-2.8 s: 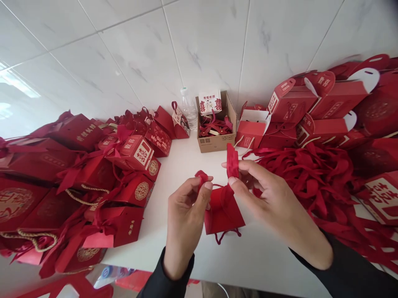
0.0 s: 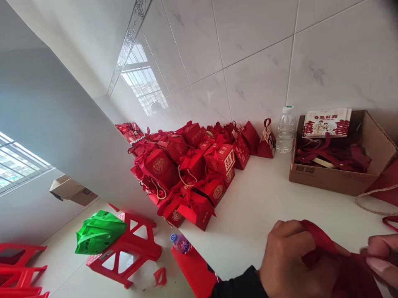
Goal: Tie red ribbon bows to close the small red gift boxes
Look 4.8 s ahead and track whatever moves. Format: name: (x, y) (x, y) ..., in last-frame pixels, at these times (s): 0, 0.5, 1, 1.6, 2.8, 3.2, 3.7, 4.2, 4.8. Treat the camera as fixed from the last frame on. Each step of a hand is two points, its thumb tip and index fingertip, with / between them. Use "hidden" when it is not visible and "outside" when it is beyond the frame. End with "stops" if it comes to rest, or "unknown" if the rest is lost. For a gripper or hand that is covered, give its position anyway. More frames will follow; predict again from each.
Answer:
small red gift box: (354, 280) (341, 280) (343, 280) (338, 279) (343, 283) (344, 281) (342, 279) (343, 283) (340, 280)
red satin ribbon: (330, 247) (317, 248) (322, 260) (329, 269) (326, 264) (326, 264) (327, 264) (321, 259) (323, 263)
left hand: (338, 266)/(362, 258) (302, 244)/(316, 243) (309, 255)/(308, 257) (280, 238)/(280, 234) (308, 252)/(306, 260) (308, 254)/(310, 257) (309, 255)/(300, 253) (319, 258)/(310, 247) (313, 253)/(303, 245)

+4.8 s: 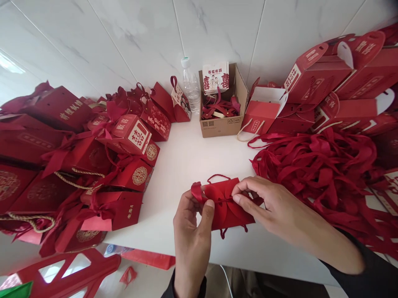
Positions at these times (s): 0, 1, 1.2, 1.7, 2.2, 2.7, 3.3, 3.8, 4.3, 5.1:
red satin ribbon: (219, 199) (218, 196) (219, 197) (221, 196) (223, 198) (225, 198) (226, 200) (227, 200) (228, 192) (230, 176)
left hand: (212, 197)/(208, 193) (216, 201)/(218, 208) (213, 201)/(216, 209) (217, 202)/(217, 205) (213, 195)/(213, 212) (216, 199)/(216, 200) (215, 197)/(209, 212) (197, 195)/(195, 204) (203, 202)/(205, 194) (193, 151)/(198, 142)
right hand: (235, 194)/(235, 200) (233, 192)/(232, 199) (232, 190)/(230, 196) (233, 196)/(233, 196) (233, 190)/(233, 197) (236, 188)/(238, 197) (234, 189)/(251, 207) (246, 184)/(252, 189) unknown

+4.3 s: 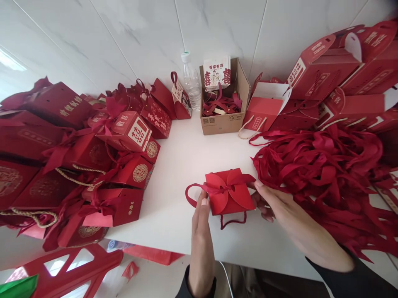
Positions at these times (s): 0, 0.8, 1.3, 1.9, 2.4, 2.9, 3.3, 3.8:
red satin ribbon: (228, 189) (230, 173) (227, 179) (226, 185) (226, 188) stops
left hand: (203, 199)/(205, 192) (192, 147)/(198, 138) (202, 136)/(206, 147) (235, 208)/(187, 173) (233, 205)/(182, 171) (202, 189)/(183, 170) (192, 185)/(180, 177) (186, 217)/(181, 220)

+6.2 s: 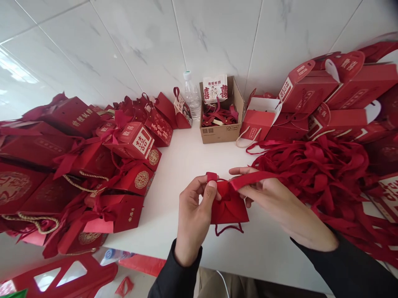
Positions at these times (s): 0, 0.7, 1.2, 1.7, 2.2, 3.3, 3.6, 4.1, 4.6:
small red gift box: (229, 203) (232, 208) (236, 218) (240, 225) (239, 224) (234, 215) (233, 216) (238, 216) (237, 214)
red satin ribbon: (226, 184) (225, 185) (227, 182) (221, 191) (221, 191) (226, 194) (225, 198) (229, 196) (230, 196)
left hand: (215, 178)/(219, 181) (217, 183)/(222, 192) (221, 189)/(226, 197) (237, 195)/(236, 216) (224, 190)/(233, 211) (209, 204)/(219, 194) (210, 198)/(218, 189) (222, 205)/(230, 193) (221, 195)/(229, 194)
right hand: (231, 178)/(230, 176) (233, 182)/(233, 197) (232, 186)/(227, 188) (228, 193)/(219, 193) (235, 192)/(230, 190) (245, 203)/(236, 201) (239, 204)/(232, 205) (239, 199)/(231, 202) (246, 198)/(237, 191)

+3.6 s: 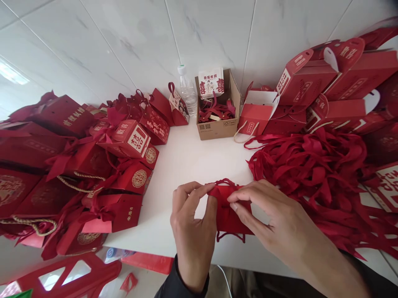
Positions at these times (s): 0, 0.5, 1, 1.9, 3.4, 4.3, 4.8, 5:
small red gift box: (230, 212) (234, 212) (234, 211) (240, 220) stops
red satin ribbon: (223, 194) (226, 192) (227, 192) (228, 191) (233, 186) (234, 181) (232, 189) (234, 188)
left hand: (208, 194)/(215, 186) (220, 201)/(227, 189) (218, 191)/(227, 189) (233, 191)/(245, 207) (237, 194)/(243, 209) (231, 188)/(243, 202) (238, 196)/(244, 193) (234, 193)/(244, 194)
right hand: (237, 200)/(230, 201) (236, 195)/(228, 198) (244, 194)/(234, 187) (238, 198)/(227, 193) (242, 186)/(238, 185) (242, 195)/(235, 195) (242, 195)/(235, 196) (240, 189)/(236, 192)

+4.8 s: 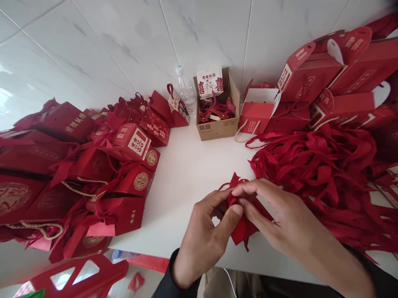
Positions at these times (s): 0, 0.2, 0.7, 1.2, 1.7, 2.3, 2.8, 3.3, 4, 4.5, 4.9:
small red gift box: (241, 221) (241, 221) (242, 222) (243, 221) (243, 224) (244, 221) (245, 219) (242, 215) stops
red satin ribbon: (233, 192) (234, 190) (235, 191) (236, 191) (236, 188) (236, 192) (238, 193) (239, 197) (237, 197) (236, 202) (236, 199)
left hand: (239, 199)/(245, 195) (234, 196)/(246, 196) (233, 196)/(243, 190) (232, 195)/(240, 193) (239, 196)/(246, 204) (236, 192)/(245, 199) (235, 190)/(245, 199) (241, 197)/(240, 198) (238, 196)/(237, 198) (240, 206)/(238, 194) (237, 207)/(237, 190)
right hand: (243, 198)/(236, 199) (241, 192)/(237, 195) (241, 194)/(241, 202) (241, 193)/(242, 203) (241, 197)/(240, 200) (245, 194)/(244, 198) (250, 197)/(249, 200) (250, 205)/(245, 202) (246, 205)/(242, 206) (248, 203)/(232, 186) (247, 200)/(234, 194)

